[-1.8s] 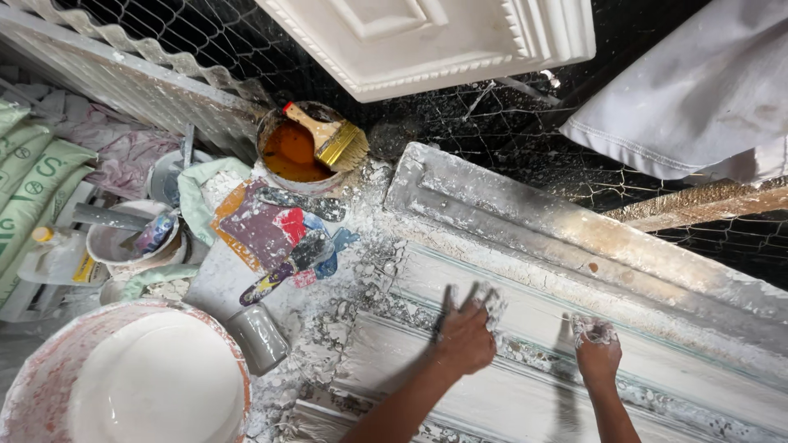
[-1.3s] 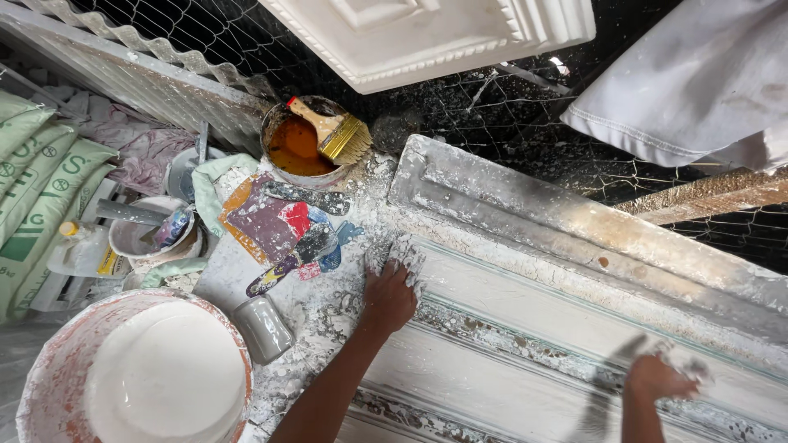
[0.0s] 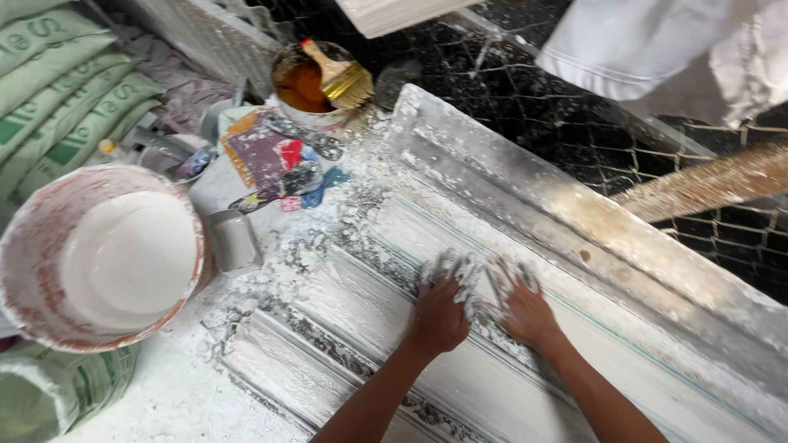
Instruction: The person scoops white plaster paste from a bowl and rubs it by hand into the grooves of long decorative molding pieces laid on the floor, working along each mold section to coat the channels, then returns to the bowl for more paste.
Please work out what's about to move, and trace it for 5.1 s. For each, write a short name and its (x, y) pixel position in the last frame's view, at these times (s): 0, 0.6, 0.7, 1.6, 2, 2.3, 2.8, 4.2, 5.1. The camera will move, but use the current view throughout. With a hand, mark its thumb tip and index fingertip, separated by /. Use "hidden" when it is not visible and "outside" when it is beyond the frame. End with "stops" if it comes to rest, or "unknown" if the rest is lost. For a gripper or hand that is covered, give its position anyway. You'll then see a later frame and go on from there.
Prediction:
plaster-coated orange plastic bowl: (103, 258) (103, 258) (103, 258) (103, 258) (103, 258) (166, 236) (160, 241) (165, 250) (173, 248)
left hand: (468, 304)/(473, 275) (357, 340)/(355, 320) (357, 327)/(355, 307) (430, 277)/(426, 280) (122, 227)/(127, 235) (109, 223)/(118, 231) (139, 237)/(148, 244) (145, 244)/(154, 256) (156, 253)/(162, 260)
right hand: (492, 312)/(495, 272) (400, 185)/(386, 183) (416, 177)/(407, 177) (503, 245)/(501, 237) (263, 238)/(257, 213) (170, 275)/(151, 267) (257, 252)/(274, 256) (277, 243)/(283, 243) (294, 258)/(300, 254)

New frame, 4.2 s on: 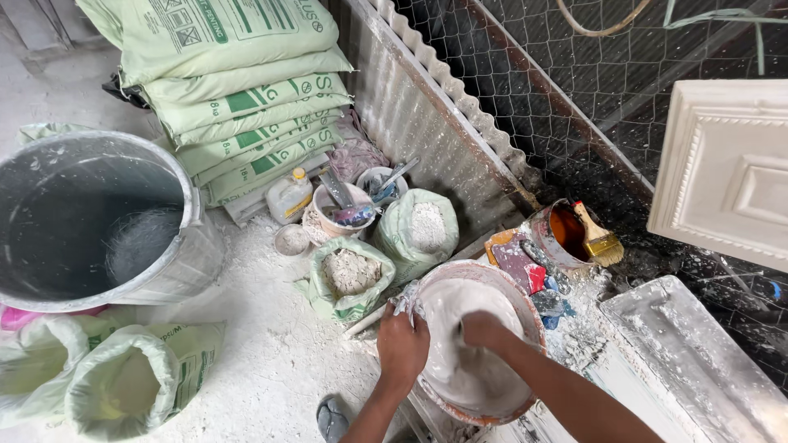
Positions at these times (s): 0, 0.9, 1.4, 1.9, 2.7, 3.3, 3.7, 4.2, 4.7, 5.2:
left hand: (418, 315)/(411, 324) (421, 325)/(415, 330) (419, 321)/(417, 322) (412, 321)/(414, 338) (413, 322)/(411, 329) (414, 326)/(413, 327) (415, 333)/(416, 337) (416, 326)/(421, 324) stops
right hand: (460, 335)/(462, 336) (463, 352)/(465, 348) (452, 364)/(455, 364) (433, 337)/(435, 338) (445, 331)/(447, 333) (431, 382)/(433, 382) (453, 325)/(456, 327) (430, 362)/(432, 364) (428, 358)/(430, 360) (427, 372)/(429, 374)

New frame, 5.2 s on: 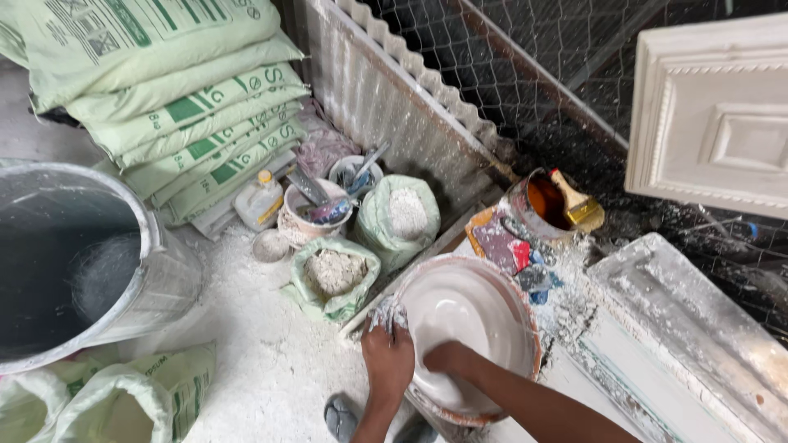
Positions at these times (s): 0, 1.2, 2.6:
plaster-coated orange plastic bowl: (465, 337) (467, 338) (388, 316)
left hand: (399, 322)/(403, 322) (400, 326)/(399, 319) (331, 353)/(326, 361)
right hand: (422, 361)/(425, 362) (451, 366)/(453, 369) (471, 312)/(468, 309)

